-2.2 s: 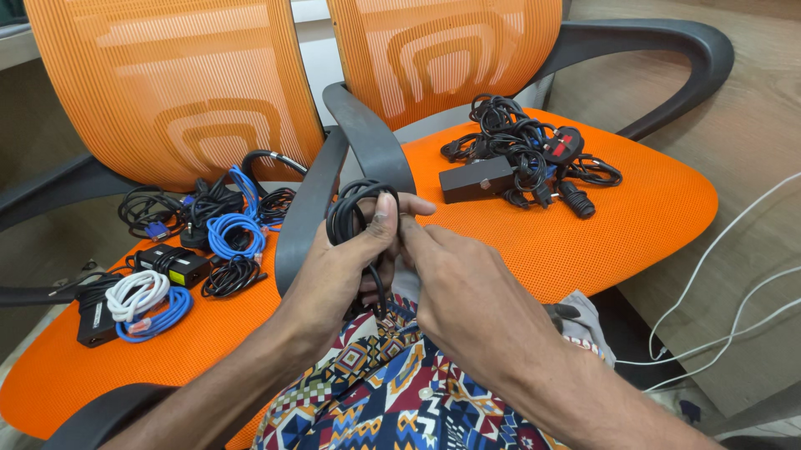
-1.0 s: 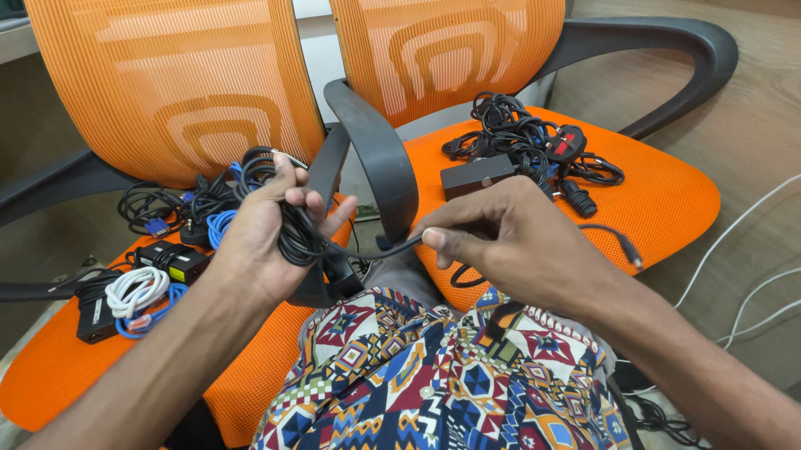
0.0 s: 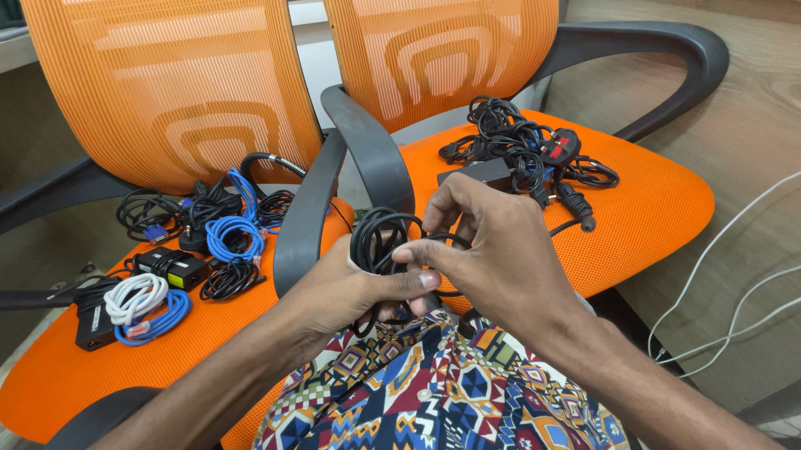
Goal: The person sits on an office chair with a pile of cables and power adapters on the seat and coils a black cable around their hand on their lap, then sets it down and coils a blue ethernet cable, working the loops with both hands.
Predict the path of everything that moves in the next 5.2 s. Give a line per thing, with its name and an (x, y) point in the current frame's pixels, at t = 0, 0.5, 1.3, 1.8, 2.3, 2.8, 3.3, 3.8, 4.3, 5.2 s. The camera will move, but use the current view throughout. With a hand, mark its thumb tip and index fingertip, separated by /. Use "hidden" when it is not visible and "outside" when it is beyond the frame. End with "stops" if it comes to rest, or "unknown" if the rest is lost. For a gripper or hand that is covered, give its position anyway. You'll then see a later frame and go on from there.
black charger cable with barrel plug: (379, 247) (353, 236) (319, 238) (351, 237) (385, 253) (399, 295) (413, 315) (422, 304) (422, 295) (424, 306)
left hand: (433, 281)/(418, 278) (397, 230)/(385, 247) (347, 196)/(347, 216) (397, 233)/(378, 254) (423, 285)/(407, 281) (417, 323)/(405, 303) (391, 331)/(406, 256) (413, 327)/(430, 255) (416, 316)/(397, 300) (425, 325)/(400, 306)
right hand: (406, 253)/(439, 235) (432, 271)/(444, 253) (407, 307)/(430, 305) (500, 255)/(474, 239) (402, 279)/(393, 214) (443, 324)/(413, 277) (438, 326)/(440, 314) (441, 311)/(461, 301) (465, 300)/(481, 294) (457, 311)/(472, 301)

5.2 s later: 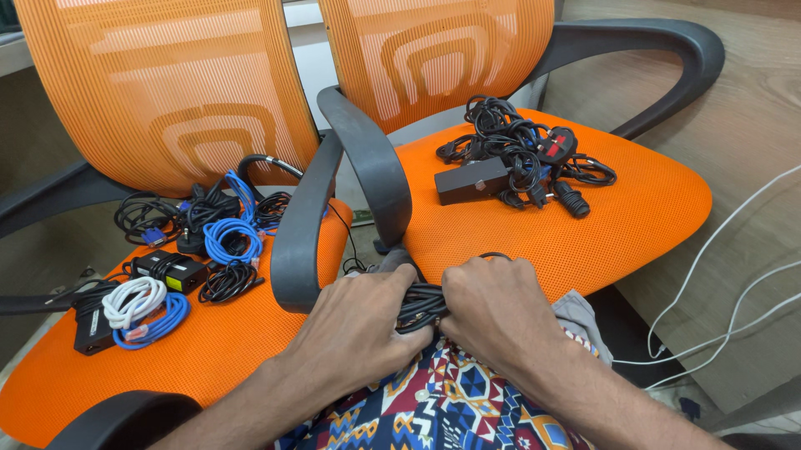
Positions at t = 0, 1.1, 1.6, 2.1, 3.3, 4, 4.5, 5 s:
black charger cable with barrel plug: (422, 306) (424, 303) (422, 302) (411, 322) (434, 308) (383, 236) (431, 309) (390, 234)
left hand: (422, 326)/(397, 307) (401, 307)/(401, 288) (392, 313)/(394, 301) (415, 354)/(401, 334) (423, 333)/(398, 317) (377, 259)/(362, 262) (407, 337)/(391, 316) (413, 262)/(405, 250)
right hand: (454, 311)/(469, 302) (452, 317)/(454, 305) (448, 314)/(454, 310) (445, 327)/(452, 311) (425, 238)/(439, 220) (424, 321)/(447, 330) (436, 250)/(435, 248) (420, 258)/(420, 284)

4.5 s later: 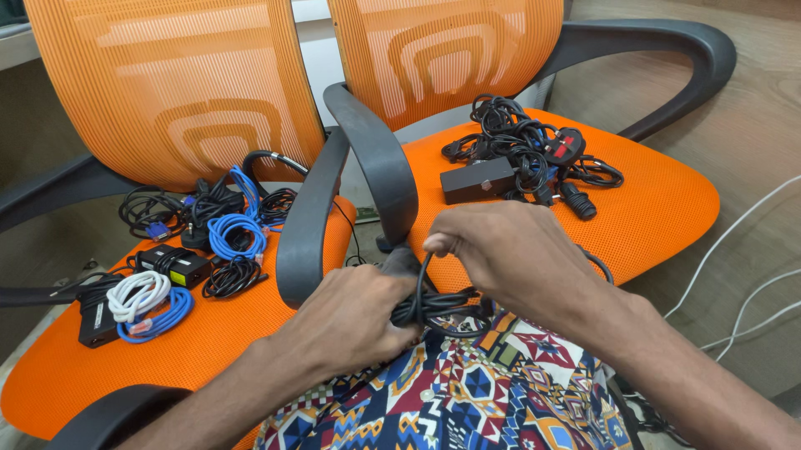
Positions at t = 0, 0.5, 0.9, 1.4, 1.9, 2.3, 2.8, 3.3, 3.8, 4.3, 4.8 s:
black charger cable with barrel plug: (436, 306) (395, 231) (390, 226) (415, 258) (420, 301) (431, 319) (404, 232) (383, 219) (385, 224) (399, 246) (399, 285)
left hand: (411, 334)/(395, 314) (419, 259)/(409, 247) (407, 247)/(392, 230) (412, 284)/(393, 261) (424, 325)/(412, 296) (443, 355)/(408, 330) (408, 244)/(406, 252) (378, 220)/(379, 248) (389, 239)/(390, 244) (398, 268)/(405, 227) (436, 305)/(430, 264)
right hand: (442, 247)/(441, 245) (425, 255)/(424, 281) (404, 294)/(426, 315) (430, 291)/(464, 299) (422, 278)/(424, 277) (435, 271)/(447, 269) (412, 277)/(416, 297) (427, 281)/(410, 286) (427, 265)/(436, 284) (421, 256)/(427, 286) (426, 256)/(423, 278)

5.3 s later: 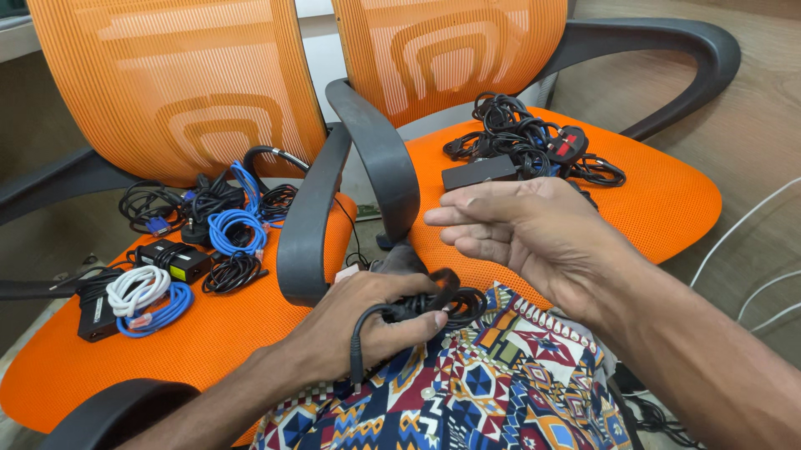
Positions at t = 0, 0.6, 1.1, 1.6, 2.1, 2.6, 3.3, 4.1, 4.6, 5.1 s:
black charger cable with barrel plug: (425, 305) (415, 263) (409, 261) (389, 240) (382, 232) (382, 223) (375, 235) (390, 261) (401, 283) (414, 307)
left hand: (443, 319)/(438, 296) (404, 251)/(409, 281) (398, 248)/(412, 282) (380, 214)/(385, 238) (374, 212)/(377, 231) (388, 232)/(377, 250) (391, 246)/(378, 239) (404, 273)/(404, 267) (422, 299)/(414, 286) (422, 324)/(419, 308)
right hand: (463, 197)/(447, 203) (447, 285)/(408, 243) (431, 261)/(420, 254) (420, 288)/(413, 287) (395, 307)/(407, 318) (405, 300)/(412, 316) (389, 312)/(410, 341) (438, 241)/(425, 253) (442, 237)/(434, 242) (446, 264)/(439, 258)

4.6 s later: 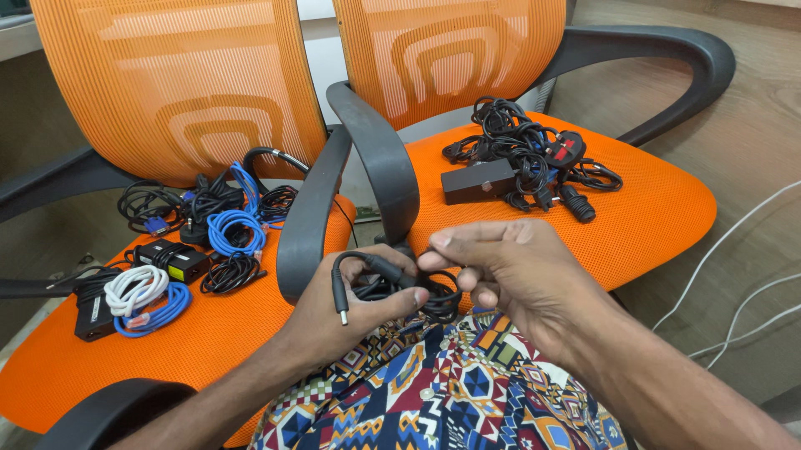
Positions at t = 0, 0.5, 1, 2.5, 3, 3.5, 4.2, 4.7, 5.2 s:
black charger cable with barrel plug: (403, 285) (416, 309) (413, 302) (405, 270) (409, 285) (419, 301) (419, 281) (419, 288) (417, 296)
left hand: (424, 301)/(416, 288) (425, 326)/(421, 310) (417, 338)/(405, 283) (395, 268)/(383, 271) (403, 271)/(392, 269) (421, 284)/(394, 290) (440, 307)/(445, 260) (424, 320)/(447, 272) (428, 325)/(452, 287)
right hand: (445, 239)/(436, 244) (448, 266)/(441, 260) (433, 274)/(420, 271) (427, 267)/(421, 222) (419, 286)/(408, 238) (417, 298)/(408, 268) (425, 293)/(416, 273) (428, 295)/(430, 283) (430, 300)/(397, 274)

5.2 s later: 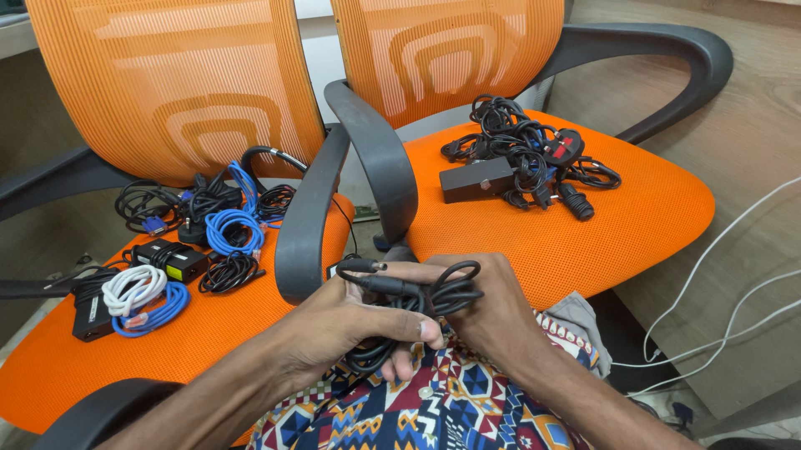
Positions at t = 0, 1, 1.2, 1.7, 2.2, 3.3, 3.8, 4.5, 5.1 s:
black charger cable with barrel plug: (417, 296) (378, 254) (377, 253) (384, 254) (386, 257) (381, 263) (382, 273) (382, 271) (389, 274)
left hand: (428, 326)/(452, 288) (393, 268)/(394, 245) (399, 263)/(387, 251) (393, 265)/(399, 245) (388, 277)/(395, 245) (382, 277)/(386, 257) (400, 295)/(394, 265) (400, 283)/(395, 270) (409, 291)/(403, 265)
right hand: (430, 300)/(397, 274) (402, 293)/(392, 296) (402, 291)/(390, 306) (405, 278)/(397, 294) (401, 285)/(398, 292) (405, 295)/(393, 298) (404, 271)/(405, 297) (405, 270)/(432, 304) (411, 277)/(411, 263)

